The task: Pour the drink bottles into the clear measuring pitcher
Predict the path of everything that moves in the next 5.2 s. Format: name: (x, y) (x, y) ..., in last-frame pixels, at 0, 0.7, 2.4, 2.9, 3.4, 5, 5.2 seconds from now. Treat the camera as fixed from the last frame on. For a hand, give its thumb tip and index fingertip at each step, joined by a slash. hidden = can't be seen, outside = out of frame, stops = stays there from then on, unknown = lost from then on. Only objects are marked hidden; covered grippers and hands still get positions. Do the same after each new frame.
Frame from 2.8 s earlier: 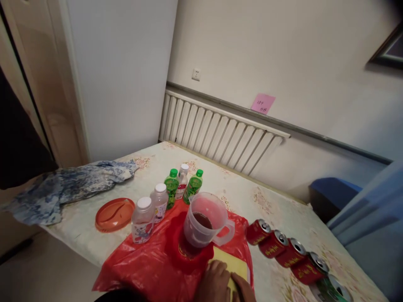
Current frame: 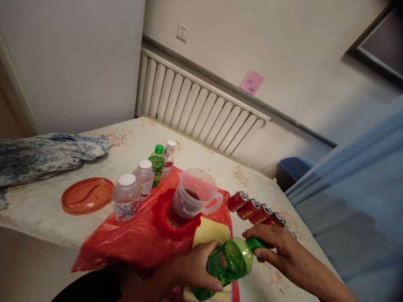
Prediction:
green tea bottle: (225, 263) (225, 277) (226, 270) (226, 275) (224, 269) (223, 262) (222, 255)
green bottle cap: (256, 245) (214, 234) (209, 237) stops
clear measuring pitcher: (191, 196) (191, 196) (209, 179) (200, 188) (192, 196) hidden (216, 184)
left hand: (219, 295)/(226, 257) outside/(226, 264) outside/(220, 262) outside/(220, 264) outside/(222, 263) (207, 300)/(219, 249) (205, 292)/(216, 245)
right hand: (251, 251)/(243, 247) (214, 229)/(212, 230) (239, 179)/(244, 194) unknown

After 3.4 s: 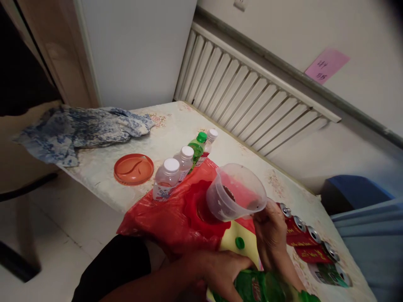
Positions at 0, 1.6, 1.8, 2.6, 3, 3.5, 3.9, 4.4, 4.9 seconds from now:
green tea bottle: (259, 288) (260, 281) (262, 275) (232, 205) (231, 203) stops
clear measuring pitcher: (231, 195) hidden (269, 191) (309, 212) (303, 220) (299, 220) (296, 219) (299, 220) (301, 220)
left hand: outside/(257, 279) outside/(257, 264) outside/(256, 260) (225, 221)/(230, 195) (222, 218)/(229, 195) (220, 216)/(228, 198) (219, 215)/(226, 198) stops

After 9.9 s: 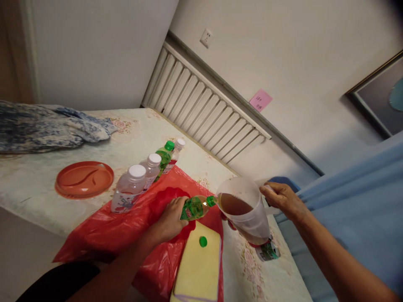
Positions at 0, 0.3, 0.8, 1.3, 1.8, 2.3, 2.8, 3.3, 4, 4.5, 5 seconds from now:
green tea bottle: (195, 208) (195, 208) (194, 209) (195, 208) (195, 208) (194, 206) (196, 216) (207, 257) (207, 240) (212, 240) (217, 243)
green bottle cap: (203, 242) (203, 242) (203, 242) (203, 242) (203, 242) (203, 242) (203, 242) hidden hidden hidden (253, 237)
clear measuring pitcher: (244, 210) (244, 210) (244, 210) (244, 210) (240, 212) (235, 210) (223, 189) (191, 195) stops
left hand: (183, 220)/(190, 204) (183, 221)/(190, 202) (183, 221)/(190, 202) (184, 220)/(191, 204) (183, 221)/(190, 206) (185, 219)/(192, 202) (190, 237)/(197, 203) (198, 284)/(210, 242) (199, 262)/(209, 228) (205, 260)/(214, 230) (210, 262)/(219, 233)
right hand: (258, 187)/(272, 199) (258, 188)/(272, 199) (259, 187)/(272, 199) (259, 188)/(273, 200) (259, 191)/(270, 205) (260, 195)/(268, 211) (248, 189)/(250, 205) (218, 193)/(221, 207) (215, 231)/(217, 225) (207, 242)/(205, 241) (252, 243)/(247, 234)

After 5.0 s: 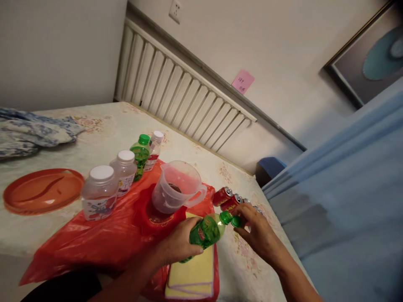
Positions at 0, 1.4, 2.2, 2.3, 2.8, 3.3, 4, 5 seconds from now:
green tea bottle: (205, 232) (207, 233) (207, 231) (207, 231) (208, 231) (208, 232) (211, 227) (223, 223)
green bottle cap: (237, 221) (228, 218) (225, 215) (225, 214) (226, 215) (227, 215) (230, 210) (253, 207)
right hand: (238, 227)/(232, 219) (228, 222)/(221, 218) (227, 217)/(223, 211) (229, 220)/(224, 203) (229, 219)/(226, 211) (228, 222)/(224, 209) (207, 237)/(210, 220) (227, 228)/(230, 212)

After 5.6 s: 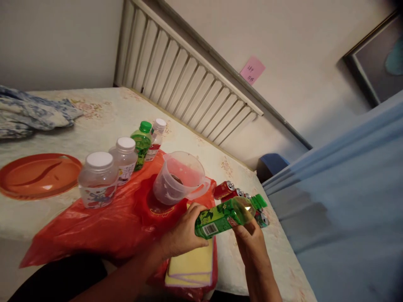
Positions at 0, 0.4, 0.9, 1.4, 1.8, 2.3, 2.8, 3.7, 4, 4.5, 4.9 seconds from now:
green tea bottle: (225, 217) (224, 221) (225, 221) (225, 221) (225, 221) (223, 216) (225, 215) (250, 262) (270, 266) (278, 271) (260, 262)
green bottle cap: (260, 201) (260, 205) (261, 208) (262, 208) (262, 208) (257, 199) (260, 202) (284, 231) (293, 216) (297, 217) (279, 222)
left hand: (203, 242)/(209, 213) (202, 245)/(210, 215) (201, 243)/(210, 214) (201, 243)/(211, 215) (201, 244)/(211, 216) (201, 239)/(207, 213) (202, 236)/(207, 209) (224, 294)/(225, 248) outside/(250, 259) (266, 301)/(255, 261) (251, 284)/(246, 258)
right hand: (235, 223)/(237, 204) (266, 209)/(254, 194) (266, 211)/(256, 196) (270, 212)/(259, 197) (269, 211)/(258, 197) (251, 212)/(249, 198) (232, 219)/(237, 203) (310, 249)/(280, 223) (312, 279)/(278, 241) (307, 291)/(282, 251) (259, 284)/(256, 255)

